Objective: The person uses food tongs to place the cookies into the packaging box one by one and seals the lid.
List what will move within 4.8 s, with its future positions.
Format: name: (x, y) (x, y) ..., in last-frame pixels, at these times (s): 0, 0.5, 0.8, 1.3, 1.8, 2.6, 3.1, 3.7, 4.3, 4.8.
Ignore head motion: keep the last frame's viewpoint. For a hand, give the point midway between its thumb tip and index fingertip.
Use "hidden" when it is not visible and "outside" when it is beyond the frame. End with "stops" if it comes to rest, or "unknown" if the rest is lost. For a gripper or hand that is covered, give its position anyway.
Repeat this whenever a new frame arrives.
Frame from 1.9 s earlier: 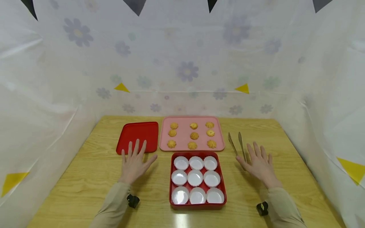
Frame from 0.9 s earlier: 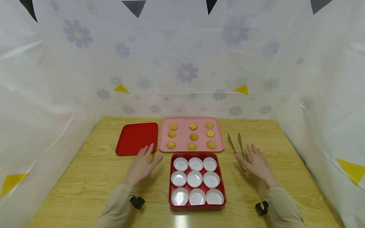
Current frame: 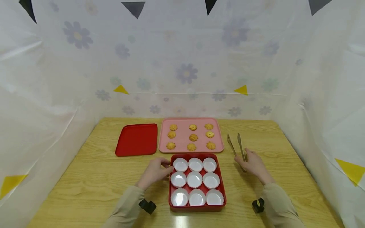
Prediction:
metal food tongs: (238, 150) (237, 150) (238, 149) (237, 150) (239, 148) (240, 142) (232, 145) (226, 147) (223, 148) (222, 148)
right hand: (242, 153) (239, 158) (237, 156) (238, 155) (242, 153) (240, 143) (236, 150) (230, 154) (227, 154) (226, 154)

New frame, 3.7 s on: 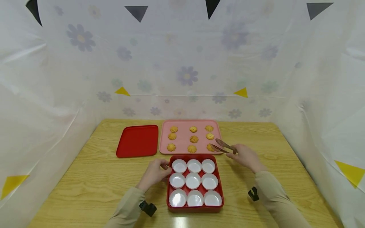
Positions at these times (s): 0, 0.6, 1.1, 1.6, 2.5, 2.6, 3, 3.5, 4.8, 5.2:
metal food tongs: (226, 149) (223, 149) (222, 150) (221, 149) (221, 148) (221, 148) (218, 145) (206, 147) (192, 164) (190, 164)
golden flower-shaped cookie: (211, 148) (211, 148) (211, 148) (212, 146) (212, 144) (212, 143) (209, 140) (196, 143) (181, 164) (181, 164)
right hand: (230, 155) (227, 156) (226, 155) (225, 155) (224, 152) (224, 152) (221, 150) (210, 153) (197, 169) (196, 169)

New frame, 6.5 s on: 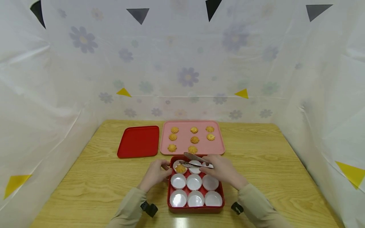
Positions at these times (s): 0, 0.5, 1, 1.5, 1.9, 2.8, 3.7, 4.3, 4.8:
metal food tongs: (197, 162) (205, 157) (215, 151) (221, 146) (221, 143) stops
right hand: (202, 169) (207, 162) (218, 156) (223, 153) (224, 150) (221, 146) stops

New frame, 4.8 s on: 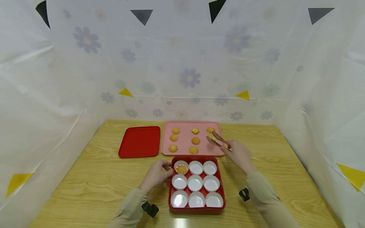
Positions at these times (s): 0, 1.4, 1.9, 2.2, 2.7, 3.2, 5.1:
metal food tongs: (221, 142) (212, 162) (209, 165) (208, 165) (208, 165) (207, 165) hidden
pale yellow swirl cookie: (212, 137) (198, 161) (197, 165) (197, 165) (196, 166) (196, 169) (195, 170)
right hand: (224, 148) (217, 165) (214, 167) stops

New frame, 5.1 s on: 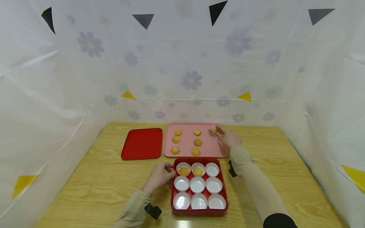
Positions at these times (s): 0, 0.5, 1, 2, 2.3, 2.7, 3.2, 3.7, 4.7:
metal food tongs: hidden hidden (219, 134) (219, 136) (221, 136) (229, 143) (230, 159) (228, 162) (222, 163)
golden flower-shaped cookie: (213, 131) (213, 132) (214, 132) (214, 134) (214, 133) (216, 139) (213, 157) (212, 163) (212, 166)

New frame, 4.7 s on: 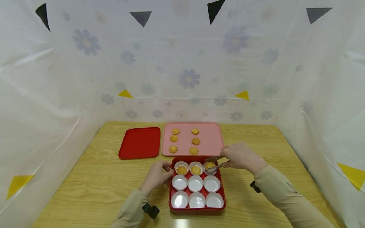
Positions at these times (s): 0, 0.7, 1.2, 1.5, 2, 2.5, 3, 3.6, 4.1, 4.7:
metal food tongs: (220, 162) (218, 162) (219, 163) (218, 162) (217, 160) (218, 164) (220, 159) (212, 150) (207, 150) (203, 147)
golden flower-shaped cookie: (210, 165) (207, 166) (210, 174) (210, 172) (208, 166) (210, 168) (209, 171) stops
right hand: (224, 164) (221, 164) (228, 164) (228, 161) (228, 158) (229, 163) (225, 161) (216, 156) (210, 154) (208, 151)

